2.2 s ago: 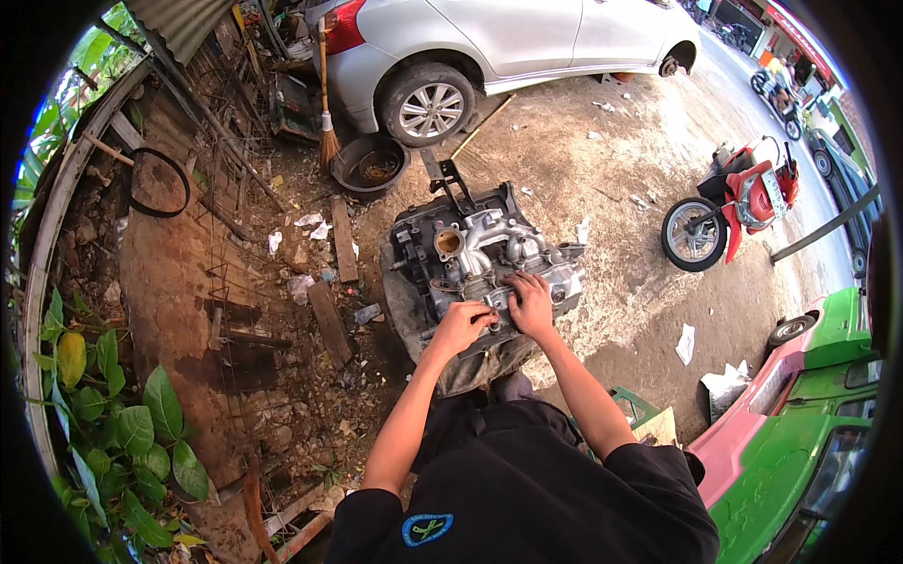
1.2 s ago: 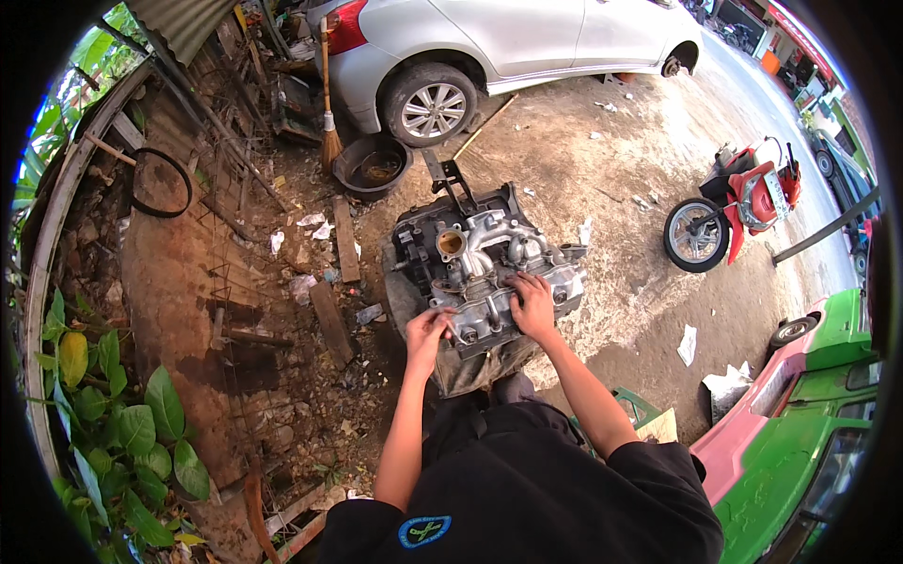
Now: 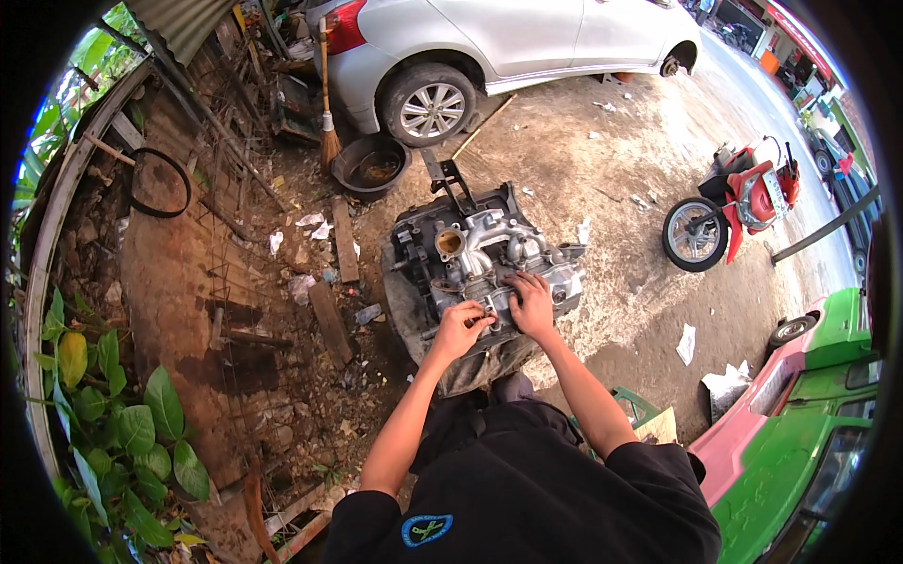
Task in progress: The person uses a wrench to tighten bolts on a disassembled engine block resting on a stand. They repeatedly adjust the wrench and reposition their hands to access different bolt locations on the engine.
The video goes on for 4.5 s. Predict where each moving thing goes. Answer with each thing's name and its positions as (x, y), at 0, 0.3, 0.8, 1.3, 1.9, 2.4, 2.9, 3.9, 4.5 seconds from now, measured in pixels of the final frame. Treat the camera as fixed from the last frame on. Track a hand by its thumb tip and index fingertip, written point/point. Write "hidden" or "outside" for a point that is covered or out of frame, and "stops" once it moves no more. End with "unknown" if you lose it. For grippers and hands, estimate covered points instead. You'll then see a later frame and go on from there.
metal wrench: (492, 313) (491, 312) (491, 314) (491, 311) (436, 344) (475, 308) (490, 311) (469, 305) (498, 312)
left hand: (490, 320)/(492, 315) (490, 312)/(490, 308) (491, 315)/(492, 309) (479, 315)/(480, 313) (424, 346)/(426, 343) (479, 308)/(479, 308) (483, 314)/(478, 311) (472, 307)/(475, 305) (498, 315)/(498, 310)

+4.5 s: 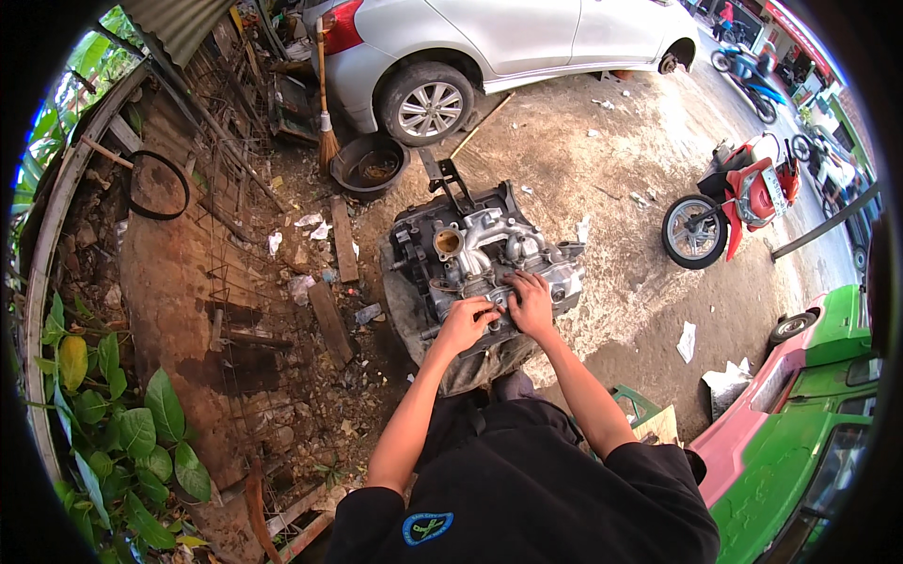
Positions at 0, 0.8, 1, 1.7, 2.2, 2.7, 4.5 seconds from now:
metal wrench: (497, 312) (437, 346) (446, 324) (481, 313) (489, 313) stops
left hand: (497, 315)/(497, 309) (420, 339)/(426, 338) (443, 316)/(451, 318) (481, 313)/(480, 314) (492, 316)/(489, 312) (477, 316)/(478, 313) (481, 315)/(482, 311)

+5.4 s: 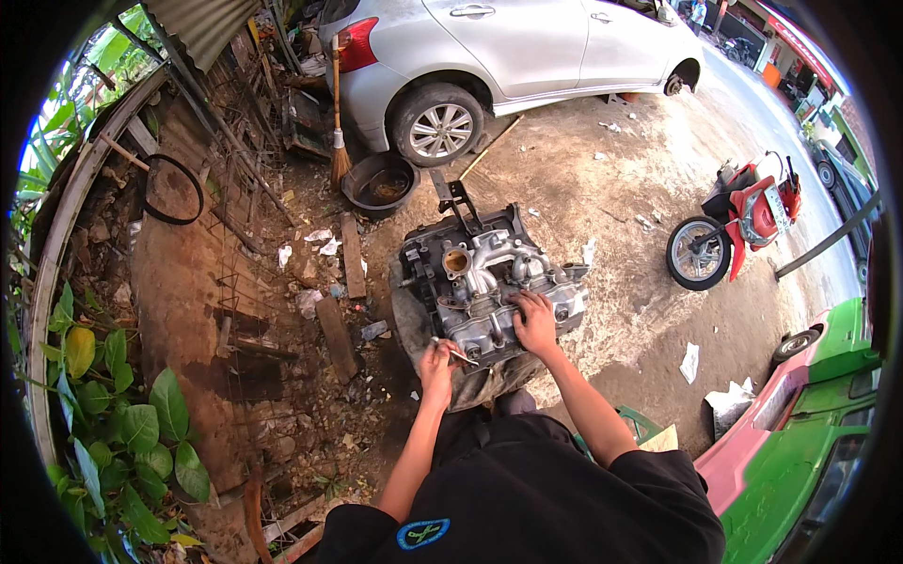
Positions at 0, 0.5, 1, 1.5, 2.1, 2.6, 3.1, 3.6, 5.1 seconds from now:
metal wrench: (456, 354) (475, 329) (493, 331) (448, 367) (446, 351) (485, 325) (490, 331) (494, 329) (458, 344)
left hand: (443, 341)/(450, 346) (477, 331)/(481, 323) (491, 333)/(495, 327) (445, 369)/(438, 369) (439, 340)/(441, 333) (481, 321)/(484, 315) (488, 333)/(488, 325) (490, 333)/(489, 324) (458, 343)/(462, 341)

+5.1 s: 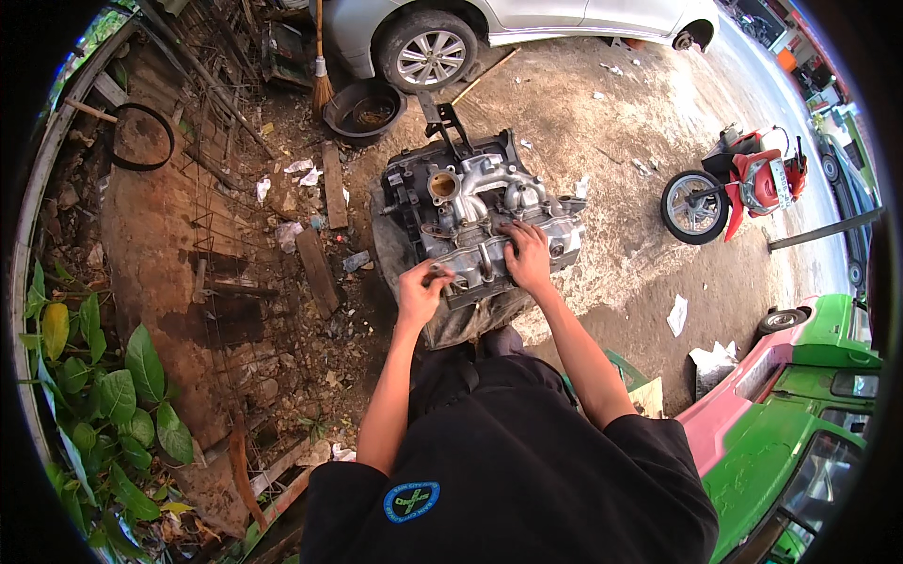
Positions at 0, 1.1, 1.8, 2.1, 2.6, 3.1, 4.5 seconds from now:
metal wrench: (443, 276) (442, 296) (439, 307) (467, 318) (447, 293) stops
left hand: (443, 275)/(447, 273) (439, 299)/(438, 294) (436, 307)/(435, 302) (468, 315)/(471, 317) (444, 293)/(443, 291) (446, 295)/(442, 298) (447, 289)/(431, 291)
right hand: (509, 245)/(503, 229) (507, 245)/(501, 231) (505, 246)/(499, 230) (508, 246)/(502, 230) (508, 243)/(502, 229) (510, 244)/(504, 229) (507, 283)/(509, 245)

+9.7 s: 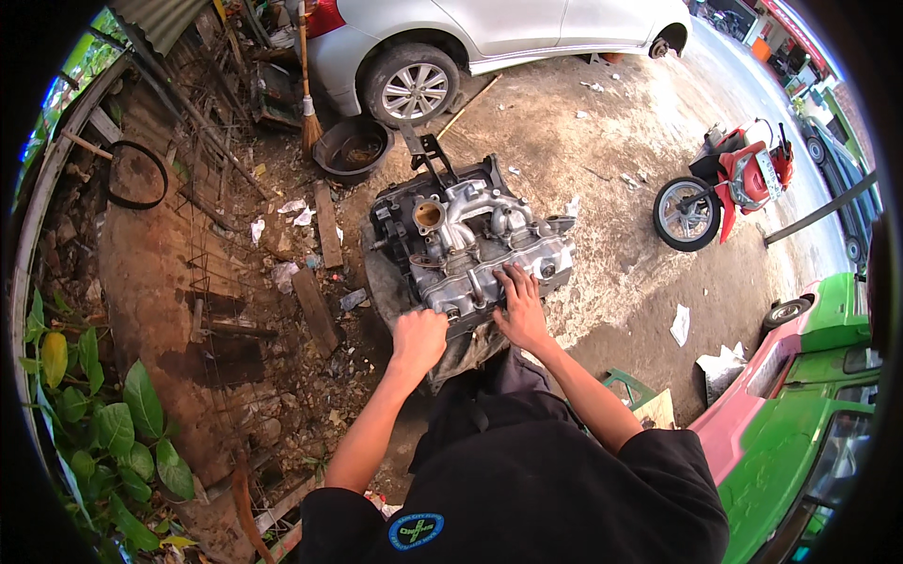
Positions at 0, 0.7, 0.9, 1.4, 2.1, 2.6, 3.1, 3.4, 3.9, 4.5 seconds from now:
metal wrench: (449, 323) (471, 338) (452, 343) (439, 324) (452, 315) (445, 321) (463, 339) (466, 347) (435, 324) (455, 314)
left hand: (441, 328)/(435, 330) (459, 331)/(482, 342) (442, 335)/(462, 350) (436, 321)/(429, 323) (444, 321)/(430, 319) (436, 320)/(428, 321) (457, 327)/(480, 342) (458, 338)/(481, 350) (438, 324)/(430, 323) (450, 318)/(435, 313)

